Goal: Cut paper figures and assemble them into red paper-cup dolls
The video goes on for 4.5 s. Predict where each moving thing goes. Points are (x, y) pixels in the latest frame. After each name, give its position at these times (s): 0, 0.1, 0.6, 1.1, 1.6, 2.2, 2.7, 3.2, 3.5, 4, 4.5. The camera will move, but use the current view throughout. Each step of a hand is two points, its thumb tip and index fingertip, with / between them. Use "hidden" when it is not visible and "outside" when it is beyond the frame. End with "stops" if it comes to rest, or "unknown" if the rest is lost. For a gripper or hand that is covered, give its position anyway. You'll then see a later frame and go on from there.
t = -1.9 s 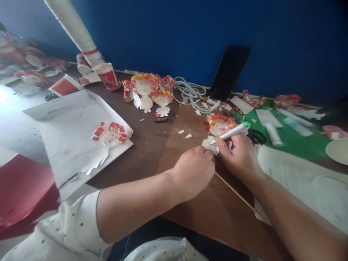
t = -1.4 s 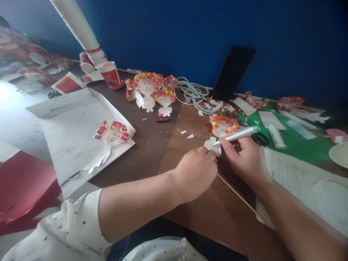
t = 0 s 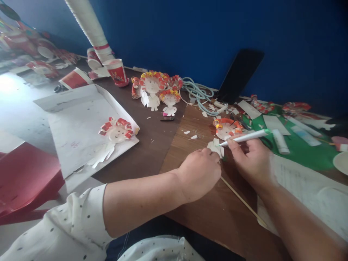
white marker with green end: (245, 137) (245, 137) (245, 137) (246, 137) (246, 139) (242, 140) (240, 139) (240, 139) (240, 139) (254, 143) (245, 142)
left hand: (213, 171)/(210, 171) (213, 171)/(210, 171) (213, 171)/(210, 172) (212, 170)/(210, 170) (213, 168)/(211, 169) (213, 169)/(211, 168) (213, 169)/(211, 169) (213, 168)/(212, 169) (213, 168)/(212, 169) (211, 169)/(211, 168) (214, 165)/(215, 163)

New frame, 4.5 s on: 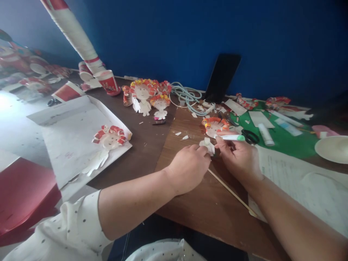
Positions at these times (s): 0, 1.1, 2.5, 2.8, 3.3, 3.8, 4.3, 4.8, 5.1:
white marker with green end: (230, 138) (230, 145) (240, 149) (240, 150) (245, 149) (243, 148) (238, 149) (238, 149) (233, 152)
white paper doll body cutout: (207, 146) (207, 155) (210, 143) (209, 142) (209, 140) (209, 142) (210, 142) (210, 143) (207, 141)
left hand: (204, 162)/(206, 160) (203, 150)/(199, 150) (212, 139)/(206, 144) (212, 139)/(205, 145) (210, 138)/(203, 145) (210, 140)/(203, 145) (210, 141)/(203, 145) (212, 141)/(203, 146) (209, 139)/(203, 143)
right hand: (218, 140)/(218, 136) (219, 146)/(218, 137) (224, 150)/(223, 140) (224, 150)/(223, 139) (226, 149)/(225, 141) (224, 150)/(223, 141) (221, 150)/(220, 141) (222, 149)/(220, 141) (219, 151)/(219, 141)

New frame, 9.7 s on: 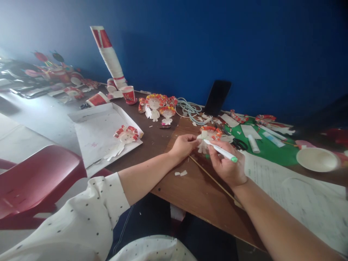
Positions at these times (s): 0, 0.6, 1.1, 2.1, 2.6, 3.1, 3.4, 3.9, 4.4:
white marker with green end: (221, 150) (224, 149) (227, 147) (226, 146) (227, 146) (221, 146) (221, 145) (218, 145) (218, 144)
white paper doll body cutout: (204, 142) (202, 140) (202, 140) (200, 149) (200, 151) (199, 148) stops
left hand: (202, 140)/(199, 144) (201, 138)/(198, 141) (201, 138)/(198, 142) (198, 147)/(199, 142) (200, 149)/(199, 151) (199, 164)/(199, 166) (199, 166)/(198, 168) stops

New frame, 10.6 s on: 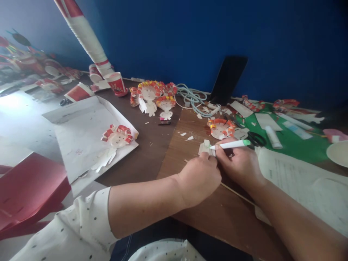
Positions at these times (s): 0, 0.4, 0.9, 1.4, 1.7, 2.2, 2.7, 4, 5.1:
white marker with green end: (231, 145) (239, 145) (231, 147) (230, 146) (227, 145) (219, 142) (248, 138) (227, 145) (225, 144)
right hand: (217, 146)/(218, 146) (222, 145)/(222, 144) (216, 148)/(216, 148) (216, 148)/(216, 148) (215, 148)/(214, 150) (213, 147)/(213, 147) (227, 142)/(224, 138) (211, 148)/(211, 148) (210, 147)/(209, 146)

